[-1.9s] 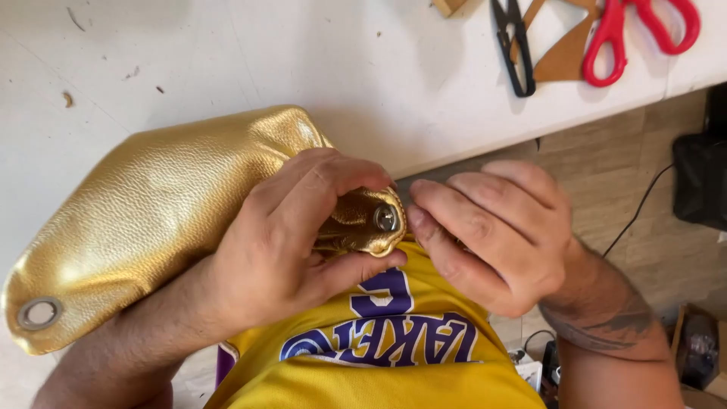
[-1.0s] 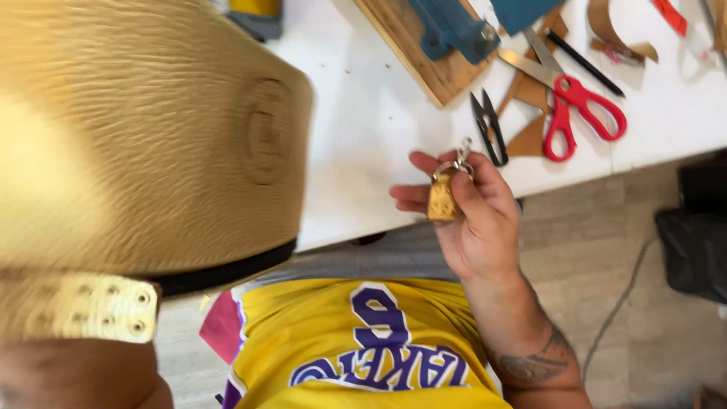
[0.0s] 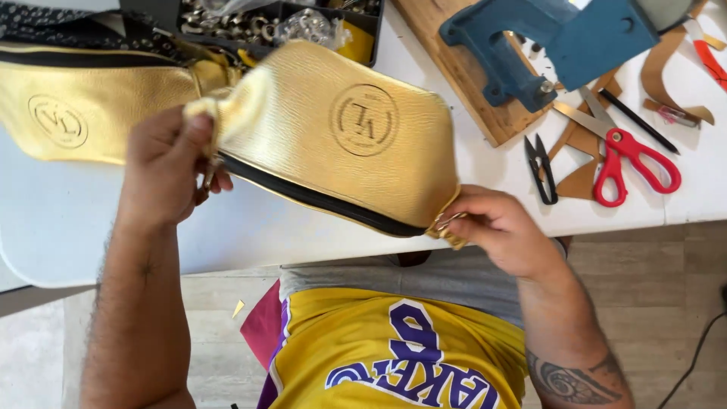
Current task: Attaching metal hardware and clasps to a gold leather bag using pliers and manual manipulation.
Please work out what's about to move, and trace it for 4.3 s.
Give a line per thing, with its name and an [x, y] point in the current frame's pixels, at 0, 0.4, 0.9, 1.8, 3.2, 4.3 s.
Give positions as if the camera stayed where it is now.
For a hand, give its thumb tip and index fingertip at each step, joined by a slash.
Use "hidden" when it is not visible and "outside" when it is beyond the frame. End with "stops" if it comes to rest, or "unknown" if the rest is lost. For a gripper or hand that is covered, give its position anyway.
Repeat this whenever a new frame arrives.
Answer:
gold leather tab with metal clasp: [451, 231] [512, 211] [504, 231] [493, 243] [478, 246] [469, 275]
left hand: [207, 113]/[215, 141] [233, 153]/[228, 127] unknown
right hand: [447, 225]/[435, 221] [508, 202]/[493, 197] [513, 222]/[507, 205] [489, 253]/[491, 227] [470, 264]/[479, 232] [464, 272]/[458, 268]

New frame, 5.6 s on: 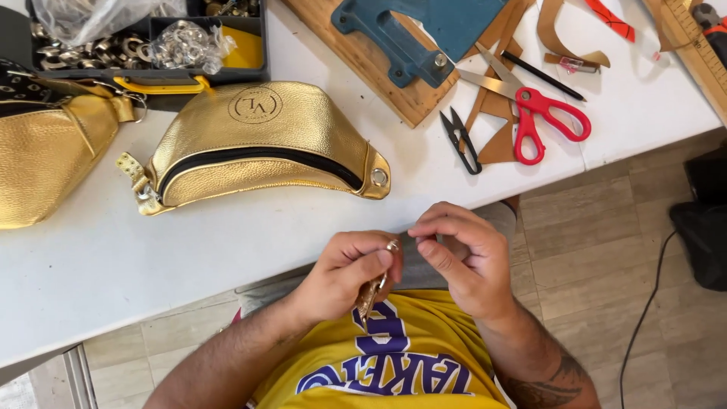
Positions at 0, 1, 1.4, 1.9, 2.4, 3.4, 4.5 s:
gold leather tab with metal clasp: [373, 289] [384, 271] [391, 257] [385, 281] [403, 259] [402, 270] [405, 259]
left hand: [394, 253]/[399, 282] [394, 255]/[392, 267] [388, 253]/[381, 256] [404, 267]/[389, 266] [402, 266]/[400, 261] [390, 256]/[386, 262] [390, 254]/[392, 255]
right hand: [418, 242]/[411, 235] [400, 258]/[397, 247] [389, 262]/[393, 246] [406, 266]/[406, 257] [413, 253]/[413, 255] [407, 266]/[406, 264] [407, 262]/[408, 256]

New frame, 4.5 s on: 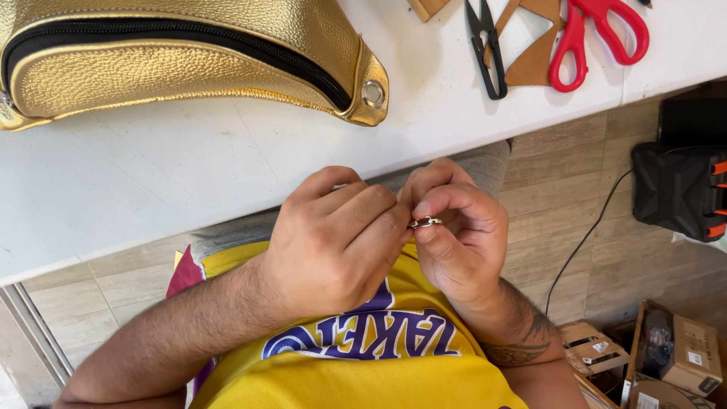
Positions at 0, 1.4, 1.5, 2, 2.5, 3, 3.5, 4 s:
gold leather tab with metal clasp: [420, 224] [413, 226] [413, 223] [406, 231] [408, 210] [415, 206] [408, 201] [391, 208]
left hand: [404, 220]/[401, 216] [407, 229]/[397, 234] [405, 227]/[390, 234] [410, 228]/[376, 243] [405, 223]/[402, 201] [399, 206]/[404, 208] [386, 210]/[402, 203] [398, 200]/[388, 201]
right hand: [423, 229]/[420, 216] [429, 223]/[416, 214] [431, 221]/[414, 211] [419, 213]/[410, 214] [427, 206]/[420, 201] [420, 208]/[416, 206] [414, 206]/[408, 190] [404, 205]/[408, 196]

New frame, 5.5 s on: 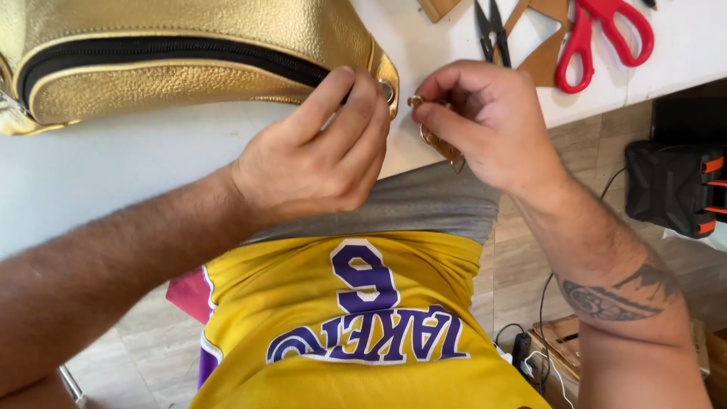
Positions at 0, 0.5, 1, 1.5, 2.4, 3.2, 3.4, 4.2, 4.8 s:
gold leather belt bag: [193, 55] [185, 52] [234, 53] [220, 56] [232, 64] [250, 58] [243, 56] [251, 50] [244, 40]
gold leather tab with metal clasp: [441, 141] [423, 128] [412, 136] [415, 141] [393, 112] hidden hidden [422, 130] [465, 127]
left hand: [380, 144]/[379, 95] [395, 129]/[379, 122] [397, 109]/[366, 137] [396, 106]/[360, 138] [396, 95]/[366, 116] [407, 135]/[392, 120] [412, 132]/[392, 117] [405, 134]/[385, 143] [401, 126]/[382, 145]
right hand: [414, 111]/[419, 107] [395, 99]/[392, 95] [388, 111]/[388, 110] [399, 123]/[396, 128] [410, 88]/[422, 109] [430, 108]/[429, 121] [431, 104]/[432, 119] [416, 119]/[428, 132] [404, 179]/[421, 114]

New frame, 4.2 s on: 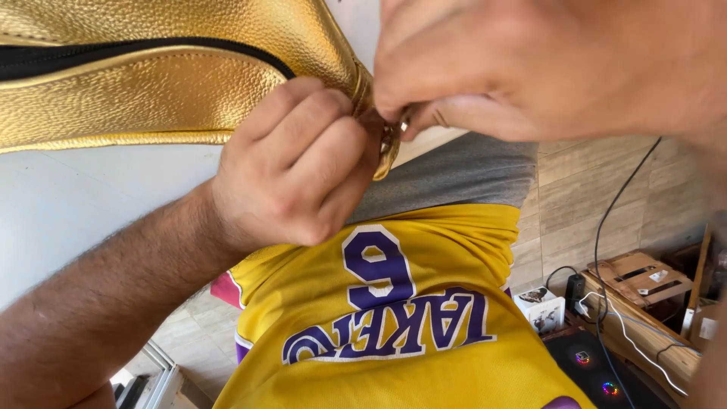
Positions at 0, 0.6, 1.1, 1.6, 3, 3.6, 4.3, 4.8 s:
gold leather belt bag: [159, 66] [138, 59] [134, 69] [90, 66] [87, 85] [77, 68] [61, 68] [73, 66]
gold leather tab with metal clasp: [401, 125] [455, 116] [445, 60] [480, 138] [456, 81] [456, 53] [403, 98] [416, 125]
left hand: [379, 135]/[359, 146] [366, 132]/[353, 153] [354, 127]/[342, 158] [370, 165]/[329, 146] [357, 108]/[331, 86] [320, 89]/[335, 72] [333, 110]/[340, 95] [339, 118]/[341, 106]
right hand: [391, 112]/[409, 127] [385, 196]/[394, 107] [378, 129]/[401, 110] [401, 156]/[438, 124] [419, 92]/[424, 71] [469, 48]/[485, 30] [388, 96]/[395, 72] [389, 93]/[382, 78]

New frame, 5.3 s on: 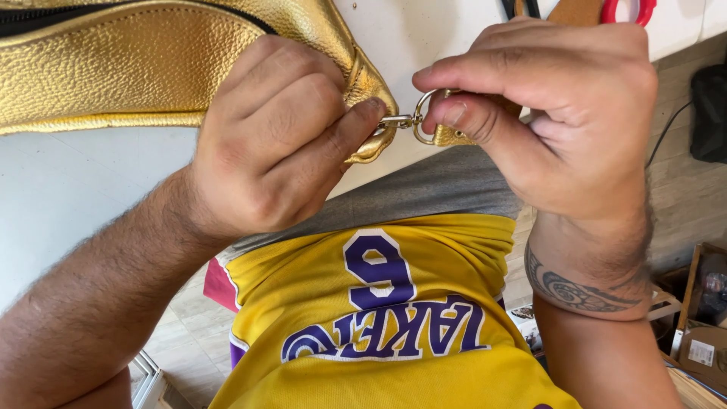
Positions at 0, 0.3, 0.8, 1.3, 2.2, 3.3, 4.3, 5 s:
gold leather belt bag: [148, 55] [149, 50] [144, 52] [142, 56] [146, 54] [142, 54] [113, 87] [127, 81]
gold leather tab with metal clasp: [448, 128] [448, 125] [432, 136] [449, 129] [457, 124] [448, 123] [407, 147] [405, 145]
left hand: [370, 114]/[370, 107] [376, 110]/[366, 109] [376, 121]/[364, 116] [361, 128]/[363, 113] [345, 138]/[367, 121] [361, 128]/[364, 123] [388, 123]/[319, 129] [385, 110]/[346, 111]
right hand: [428, 95]/[417, 82] [433, 100]/[416, 86] [374, 140]/[391, 113] [391, 141]/[408, 107] [414, 163]/[434, 71] [435, 173]/[415, 74] [389, 105]/[430, 122] [386, 108]/[412, 111]

